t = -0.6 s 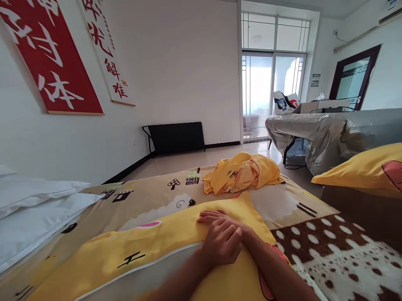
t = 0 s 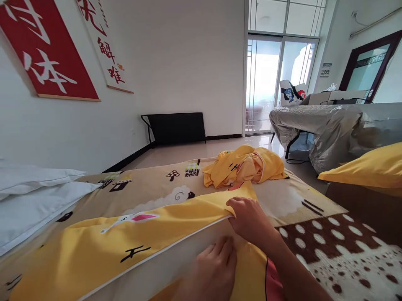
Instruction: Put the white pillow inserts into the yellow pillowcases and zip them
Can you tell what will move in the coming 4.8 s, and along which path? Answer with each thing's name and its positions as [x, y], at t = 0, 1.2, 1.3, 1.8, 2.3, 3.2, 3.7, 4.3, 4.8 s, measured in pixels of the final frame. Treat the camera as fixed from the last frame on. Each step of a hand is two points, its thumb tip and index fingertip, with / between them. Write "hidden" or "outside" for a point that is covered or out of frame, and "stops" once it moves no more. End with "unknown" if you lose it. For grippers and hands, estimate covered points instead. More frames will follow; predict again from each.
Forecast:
yellow cartoon pillowcase: [160, 242] [161, 255] [163, 253] [165, 243] [173, 237] [174, 241] [176, 238] stops
white pillow insert: [170, 267] [147, 278] [149, 275] [149, 270] [157, 265] [158, 267] [160, 266] [162, 261] [161, 261]
left hand: [229, 264]/[236, 251] [238, 234]/[241, 230] [236, 235]/[240, 232] [239, 221]/[241, 201] [246, 217]/[249, 219] [245, 204]/[248, 205] [246, 211]/[248, 208] [243, 212]/[246, 210] [242, 209]/[247, 205]
right hand: [234, 216]/[228, 213] [242, 202]/[235, 199] [243, 201]/[235, 197] [241, 199]/[233, 189] [254, 199]/[246, 194] [252, 198]/[246, 194] [250, 198]/[243, 193] stops

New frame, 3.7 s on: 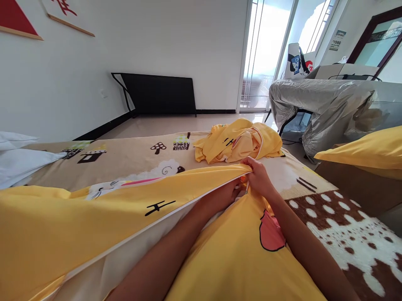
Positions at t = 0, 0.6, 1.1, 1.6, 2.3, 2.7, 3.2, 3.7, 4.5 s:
white pillow insert: [141, 247] [145, 242] [144, 240] [148, 238] [148, 242] [145, 242] [146, 241] [148, 239] [144, 243]
left hand: [244, 188]/[245, 185] [240, 189]/[244, 187] [238, 185]/[243, 181] [239, 188]/[243, 181] [240, 192]/[247, 184] [240, 191]/[247, 183] [240, 186]/[247, 181] [241, 185]/[246, 185] [239, 182]/[241, 174]

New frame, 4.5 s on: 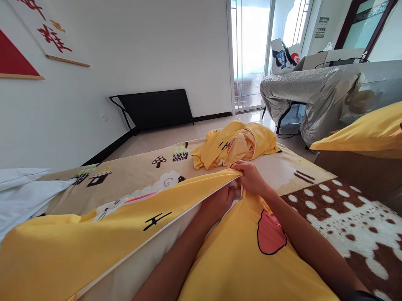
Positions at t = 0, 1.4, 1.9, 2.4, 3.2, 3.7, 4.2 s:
white pillow insert: [148, 255] hidden [147, 261] [147, 261] [145, 264] [147, 261] [150, 258]
right hand: [240, 178]/[226, 174] [238, 181]/[230, 183] [235, 180]/[227, 183] [231, 181]/[230, 187] [232, 180]/[231, 182] [229, 182]/[226, 183] [246, 157]/[237, 166]

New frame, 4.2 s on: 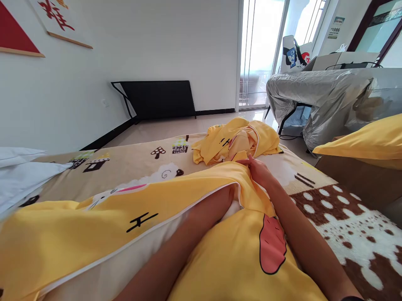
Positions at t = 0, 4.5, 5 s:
yellow cartoon pillowcase: [157, 223] [133, 258] [164, 260]
white pillow insert: [141, 251] [105, 246] [105, 246]
right hand: [247, 155]/[237, 164] [244, 196]/[250, 198] [247, 186]/[244, 186]

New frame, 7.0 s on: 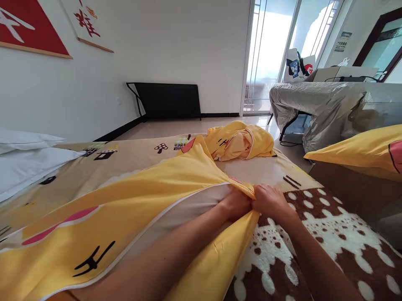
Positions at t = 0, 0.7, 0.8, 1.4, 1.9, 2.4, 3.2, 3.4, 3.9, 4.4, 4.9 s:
yellow cartoon pillowcase: [141, 213] [161, 210] [162, 211] [159, 219] [159, 220] [157, 220] [158, 223] [159, 221] [160, 225] [162, 224] [164, 220]
white pillow insert: [163, 226] [174, 230] [175, 229] [176, 234] [177, 233] [176, 233] [177, 234] [178, 234] [179, 235] [180, 231] [180, 230]
left hand: [255, 206]/[259, 203] [252, 199]/[255, 195] [252, 197]/[255, 193] [246, 200]/[248, 200] [247, 192]/[254, 190] [253, 199]/[257, 195] [250, 196]/[257, 190] [252, 197]/[259, 187] [248, 193]/[254, 186] [249, 194]/[252, 192] [248, 189]/[252, 189]
right hand: [258, 200]/[255, 197] [253, 194]/[251, 192] [251, 192]/[249, 190] [261, 198]/[259, 198] [261, 196]/[258, 196] [251, 187]/[251, 185] [254, 189]/[249, 185] [253, 187]/[252, 183] [249, 185]/[252, 182] [256, 190]/[254, 192] [253, 190]/[250, 190]

